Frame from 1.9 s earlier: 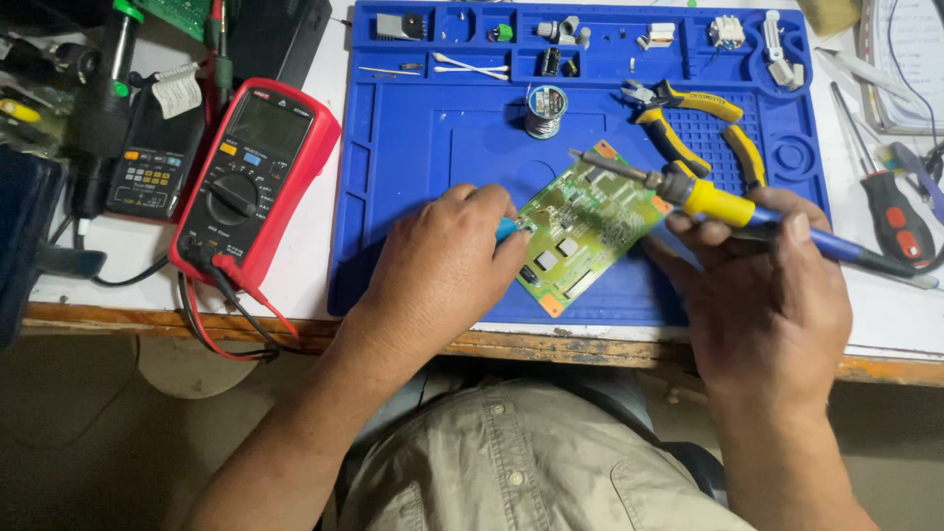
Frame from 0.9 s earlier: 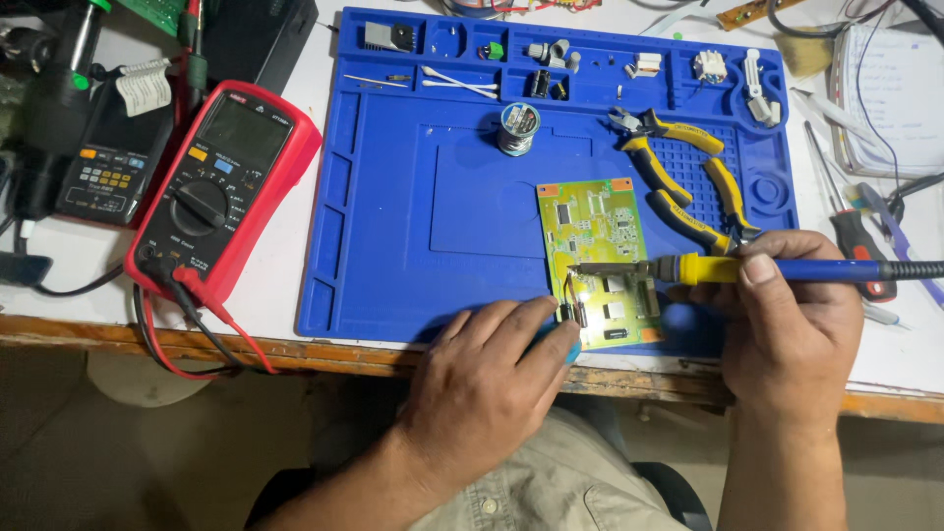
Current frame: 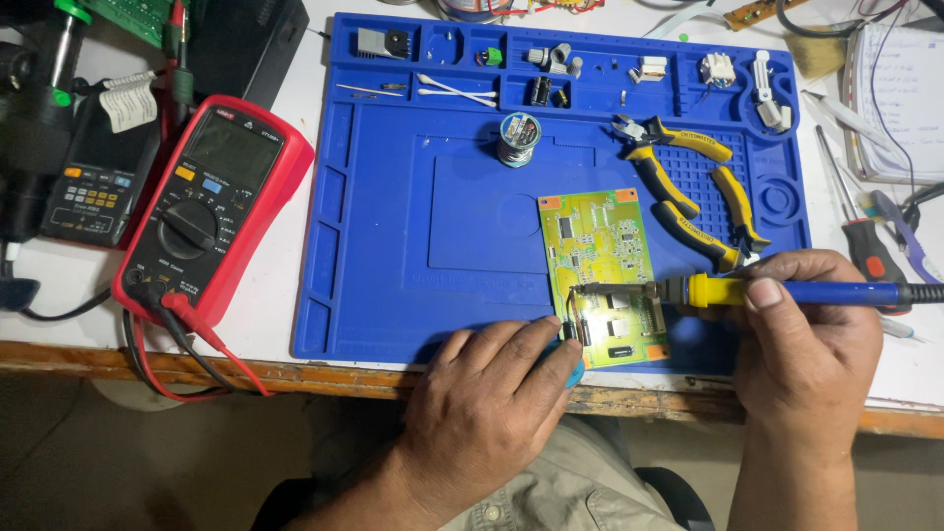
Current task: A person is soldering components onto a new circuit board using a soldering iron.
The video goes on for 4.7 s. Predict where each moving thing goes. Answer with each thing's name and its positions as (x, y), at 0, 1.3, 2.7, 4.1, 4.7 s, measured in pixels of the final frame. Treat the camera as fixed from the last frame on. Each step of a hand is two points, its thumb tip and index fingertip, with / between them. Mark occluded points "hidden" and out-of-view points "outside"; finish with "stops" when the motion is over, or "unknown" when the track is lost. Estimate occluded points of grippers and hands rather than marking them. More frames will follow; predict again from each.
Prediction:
blue spool of desoldering braid: (568, 364) (567, 365) (563, 375) (568, 309) (569, 310)
left hand: (572, 376)/(577, 356) (576, 377)/(577, 354) (567, 381)/(570, 359) (550, 370)/(573, 347) (549, 369)/(574, 346)

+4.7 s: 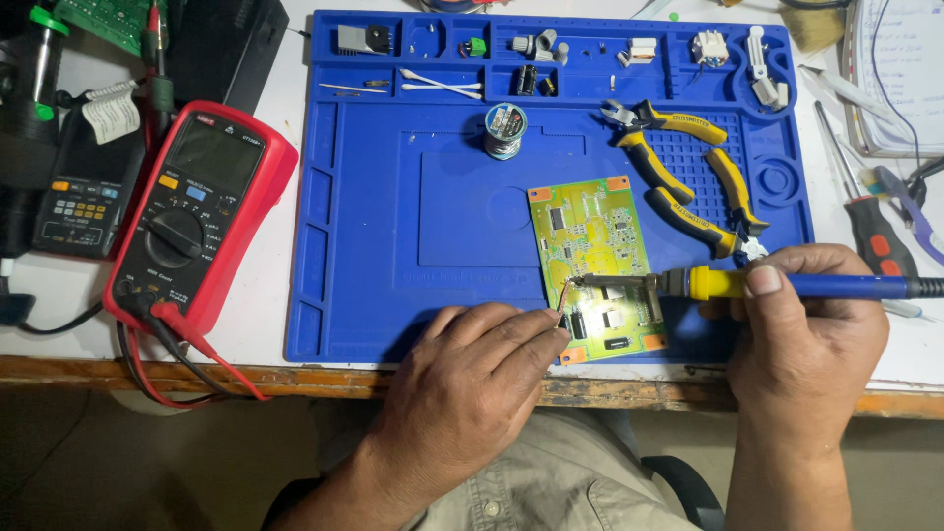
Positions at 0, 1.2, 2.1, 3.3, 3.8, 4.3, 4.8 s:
left hand: (542, 366)/(566, 343) (547, 363)/(569, 340) (543, 366)/(568, 343) (550, 362)/(570, 341) (550, 363)/(571, 342) (553, 366)/(566, 347) (569, 362)/(579, 344)

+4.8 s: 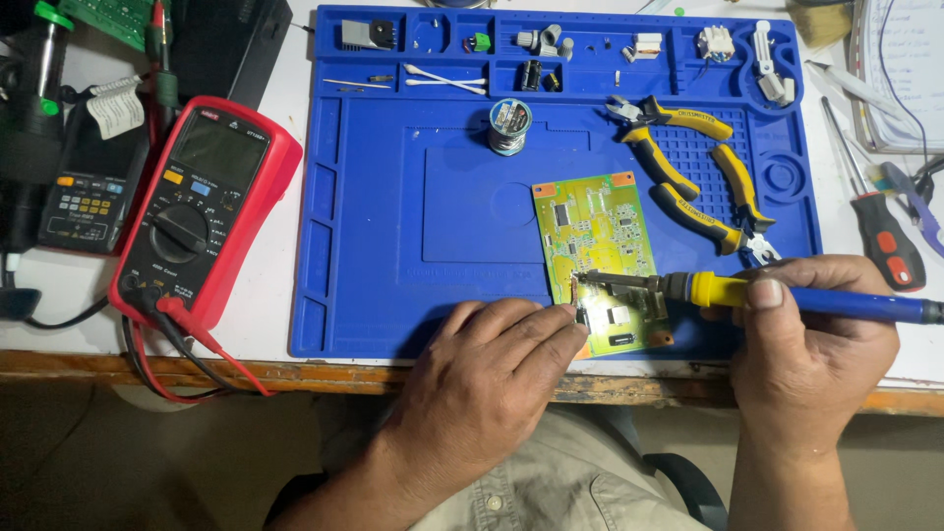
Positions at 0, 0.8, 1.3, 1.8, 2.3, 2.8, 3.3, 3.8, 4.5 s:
blue spool of desoldering braid: (572, 299) (565, 308) (564, 297) (559, 293) (558, 294) (554, 294) (558, 295) (544, 293) (541, 287)
left hand: (574, 359)/(584, 341) (559, 370)/(576, 355) (552, 356)/(570, 344) (530, 343)/(555, 331) (527, 345)/(554, 330) (528, 344)/(551, 333) (527, 341)/(554, 327) (512, 319)/(543, 311) (515, 315)/(542, 305)
right hand: (767, 285)/(774, 296) (765, 300)/(779, 305) (791, 297)/(798, 297) (779, 291)/(785, 296) (765, 287)/(771, 293) (759, 284)/(765, 294) (768, 292)/(776, 300) (768, 290)/(774, 300) (767, 285)/(771, 294)

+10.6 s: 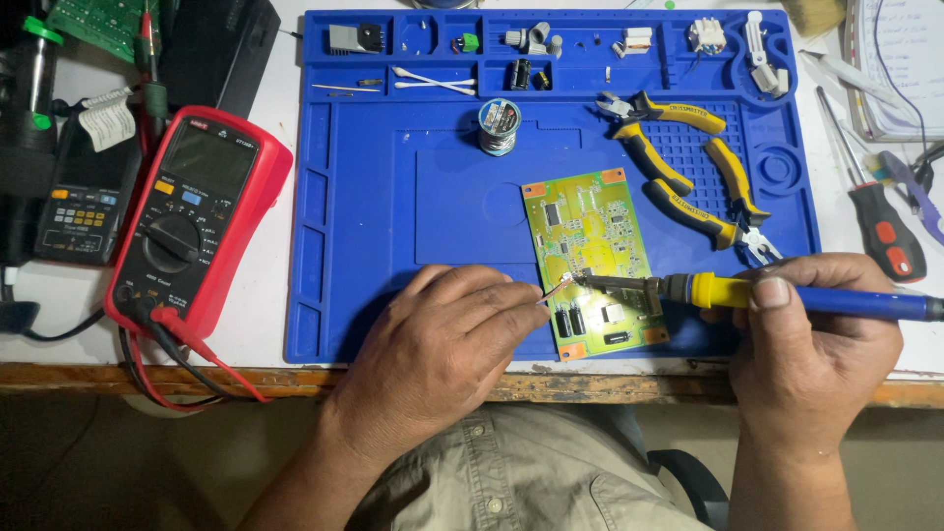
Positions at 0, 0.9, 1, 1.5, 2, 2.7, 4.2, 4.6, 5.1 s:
yellow and blue soldering iron: (727, 292) (722, 288) (725, 286) (726, 289) (723, 286) (758, 254) outside outside hidden
blue spool of desoldering braid: (544, 296) (540, 292) (539, 291) (537, 289) (498, 270) (469, 303) stops
spool of solder wire: (499, 125) (499, 125) (499, 125) (499, 125) (499, 125) (499, 125) (528, 150) (526, 160) (517, 147)
left hand: (515, 325)/(547, 314) (506, 324)/(540, 311) (501, 325)/(537, 313) (496, 328)/(535, 313) (469, 320)/(504, 301) (482, 258)/(485, 238) (510, 182)/(521, 167) (544, 204)/(521, 169) (511, 172)/(523, 160)
right hand: (771, 283)/(775, 295) (766, 278)/(767, 293) (774, 280)/(775, 291) (770, 286)/(770, 291) (767, 285)/(765, 289) (809, 253)/(803, 249) unknown

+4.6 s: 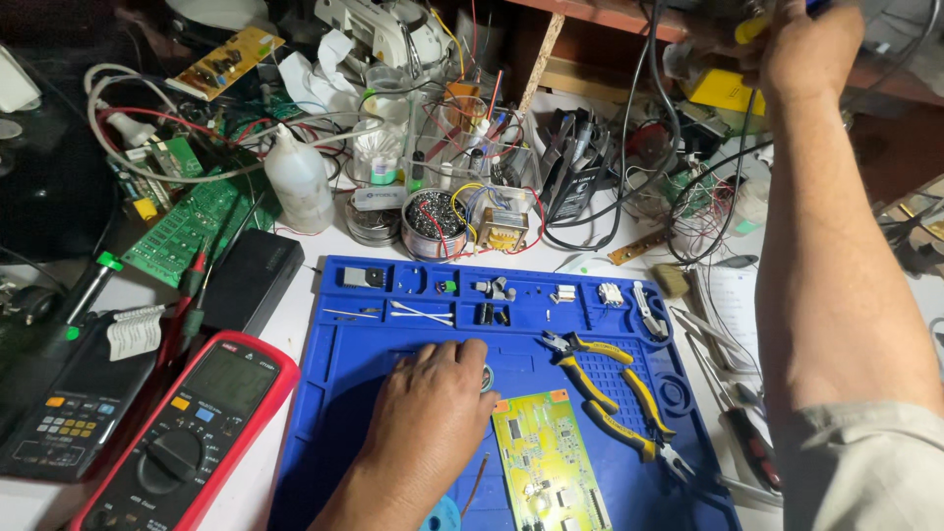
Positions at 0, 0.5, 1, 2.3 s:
blue spool of desoldering braid: (441, 516) (441, 516) (441, 516) outside
yellow-handled side cutters: (584, 361) (584, 361) (584, 361) (750, 514)
spool of solder wire: (482, 378) (478, 373) (472, 367) (482, 421)
left hand: (495, 412)/(478, 385) (471, 388)/(481, 380) (485, 377)/(467, 346) outside
right hand: outside (668, 180)/(676, 185) (770, 255)/(772, 245) outside/(763, 482)

